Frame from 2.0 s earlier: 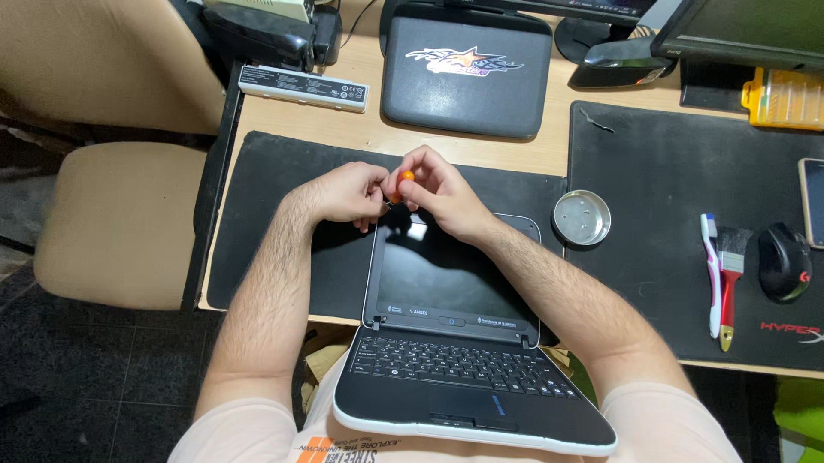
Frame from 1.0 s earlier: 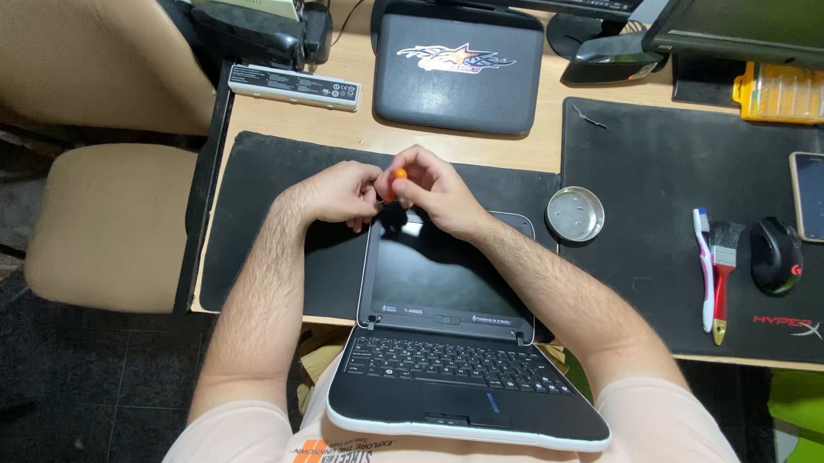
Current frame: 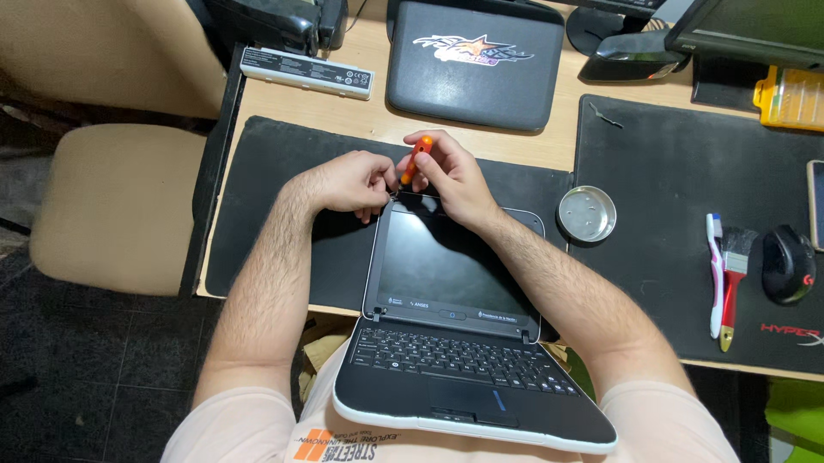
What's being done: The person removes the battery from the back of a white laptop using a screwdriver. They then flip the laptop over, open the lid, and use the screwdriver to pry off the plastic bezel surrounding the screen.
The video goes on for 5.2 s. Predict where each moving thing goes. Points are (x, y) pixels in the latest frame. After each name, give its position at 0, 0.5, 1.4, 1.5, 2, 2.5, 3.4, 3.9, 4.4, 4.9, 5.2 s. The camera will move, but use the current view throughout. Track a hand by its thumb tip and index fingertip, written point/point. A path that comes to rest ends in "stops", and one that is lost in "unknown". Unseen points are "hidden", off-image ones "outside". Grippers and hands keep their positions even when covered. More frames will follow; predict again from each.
orange and red screwdriver: (413, 163) (502, 172) (629, 168) (632, 169) (615, 202) (572, 296) (537, 330) (545, 334) stops
left hand: (383, 202)/(391, 198) (378, 201)/(392, 196) (382, 203)/(390, 197) (382, 203)/(389, 198) (405, 191)/(400, 188) (451, 208)/(450, 204) (449, 211)/(448, 206) (395, 246)/(382, 252) (378, 266)/(359, 277) stops
right hand: (418, 154)/(406, 138) (481, 188)/(492, 159) (601, 175)/(600, 179) (615, 170)/(602, 179) (589, 210)/(607, 179) (549, 299)/(599, 262) (550, 336)/(540, 320) (549, 348)/(546, 337) (566, 335)/(538, 333) (556, 349)/(551, 335) (556, 351)/(551, 338)

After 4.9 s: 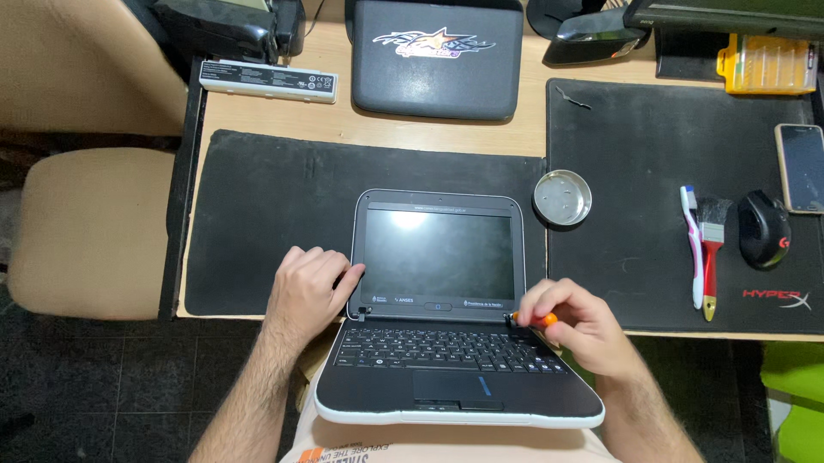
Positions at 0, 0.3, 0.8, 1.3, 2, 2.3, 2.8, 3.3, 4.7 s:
orange and red screwdriver: (534, 319) (533, 320) (533, 311) (533, 320) (531, 311) (531, 305) (531, 297) (566, 258) (539, 306)
right hand: (544, 330)/(539, 317) (544, 332)/(538, 320) (553, 310)/(520, 307) (545, 327)/(531, 314) (543, 312)/(515, 305) (526, 313)/(511, 295) (522, 307)/(507, 284) (574, 259)/(557, 250) (525, 324)/(530, 278)

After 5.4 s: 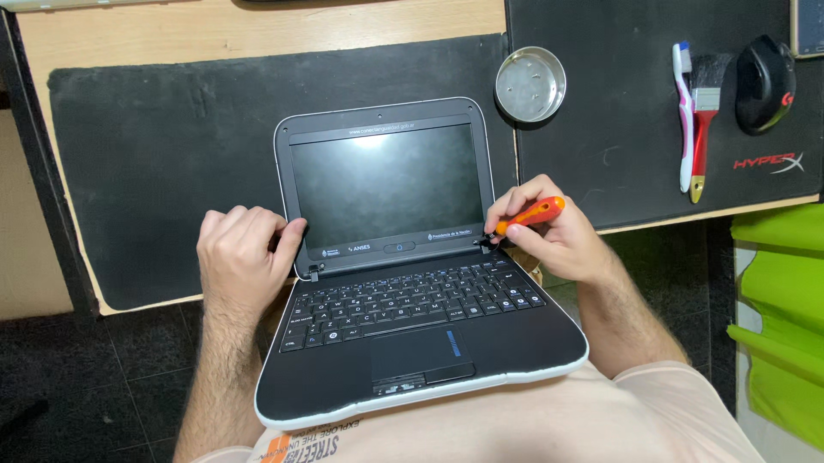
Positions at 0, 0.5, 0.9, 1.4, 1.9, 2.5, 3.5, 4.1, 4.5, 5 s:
orange and red screwdriver: (528, 216) (610, 80) (607, 80) (321, 234) (318, 231) (311, 280) (302, 261) (310, 269) (305, 268) (292, 271)
left hand: (304, 219)/(282, 237) (304, 217)/(284, 234) (300, 216)/(276, 242) (297, 235)/(281, 249) (306, 238)/(284, 251) stops
right hand: (505, 228)/(510, 213) (561, 78)/(590, 59) (566, 74)/(574, 75) (322, 256)/(305, 238) (313, 253)/(303, 235) (316, 275)/(292, 283) (299, 279)/(288, 274) (308, 291)/(293, 270) (302, 291)/(290, 283) (292, 265)/(272, 281)

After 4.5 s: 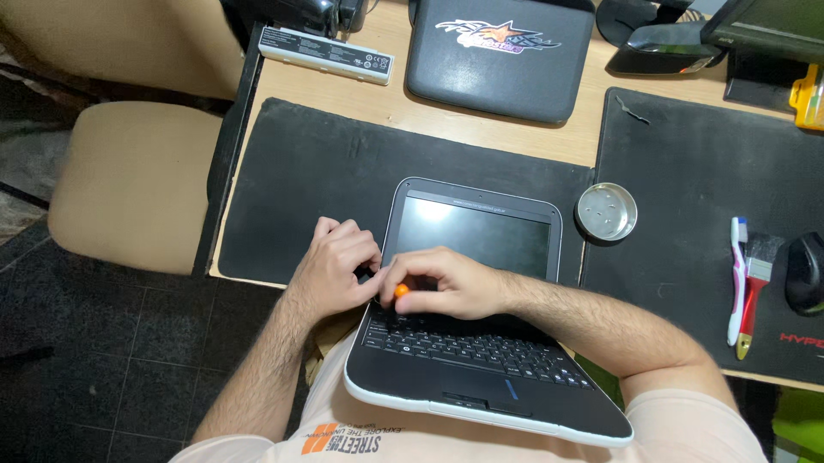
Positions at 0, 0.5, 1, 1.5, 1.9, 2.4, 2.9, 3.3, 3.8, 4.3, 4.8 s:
orange and red screwdriver: (399, 292) (391, 290) (400, 290) (390, 290) (391, 289) (397, 294) (397, 274) (410, 248) (535, 224) (688, 199) (701, 206)
right hand: (392, 309)/(382, 300) (394, 285)/(371, 293) (393, 306)/(378, 287) (392, 293)/(373, 296) (394, 289)/(370, 292) (390, 316)/(380, 291) (387, 294)/(374, 277) (400, 261)/(388, 238) (505, 233)/(506, 224) (657, 193)/(663, 196) (641, 200)/(674, 209)

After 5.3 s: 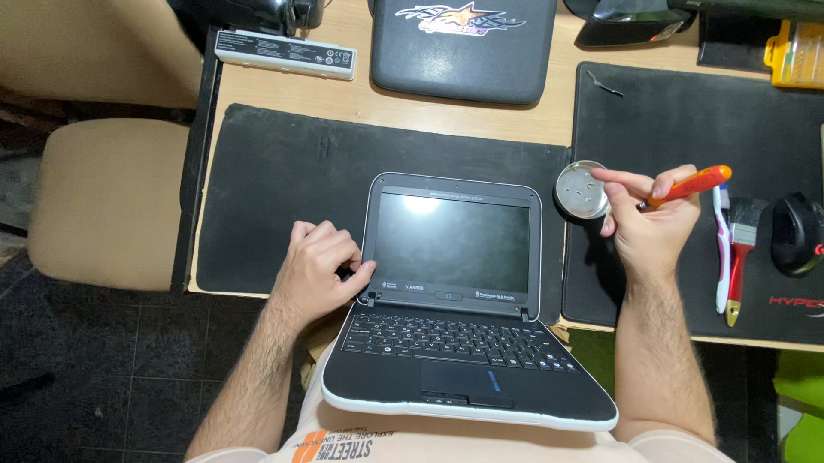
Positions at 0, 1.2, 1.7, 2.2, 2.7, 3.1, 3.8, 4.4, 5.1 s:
orange and red screwdriver: (686, 186) (645, 178) (608, 172) (595, 174) (586, 175) (540, 214) (543, 212) (568, 183) (585, 169)
left hand: (369, 262)/(347, 273) (505, 199)/(515, 181) (522, 190)/(514, 188) stops
right hand: (610, 183)/(657, 191) (598, 184)/(631, 182) (570, 173)/(632, 140) (562, 175)/(612, 153) (550, 183)/(605, 149) (564, 183)/(564, 173) (537, 218)/(533, 202) (569, 190)/(558, 178) (579, 164)/(609, 138)

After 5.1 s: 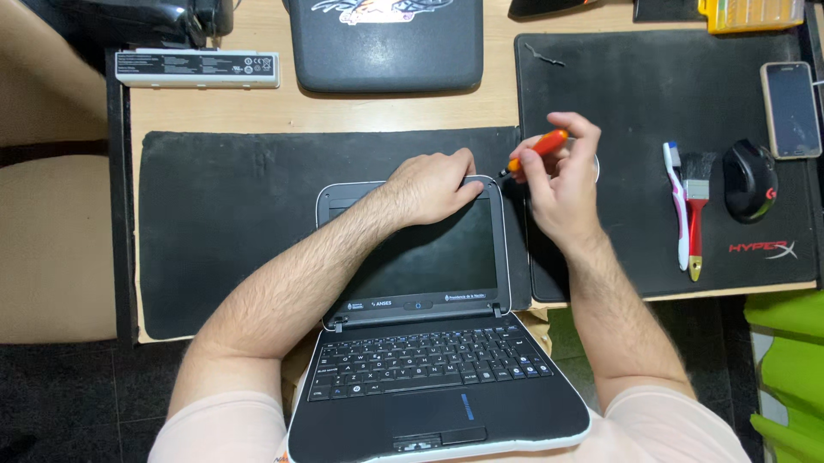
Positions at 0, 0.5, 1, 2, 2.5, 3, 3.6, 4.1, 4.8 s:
orange and red screwdriver: (536, 150) (530, 150) (529, 149) (516, 155) (520, 151) (540, 138) (532, 142) (547, 137) (536, 139)
right hand: (528, 147)/(554, 117) (520, 149)/(550, 117) (518, 149)/(548, 118) (495, 171)/(528, 124) (500, 169)/(537, 113) (511, 160)/(562, 101) (505, 163)/(556, 100) (516, 155)/(573, 101) (509, 158)/(558, 96)

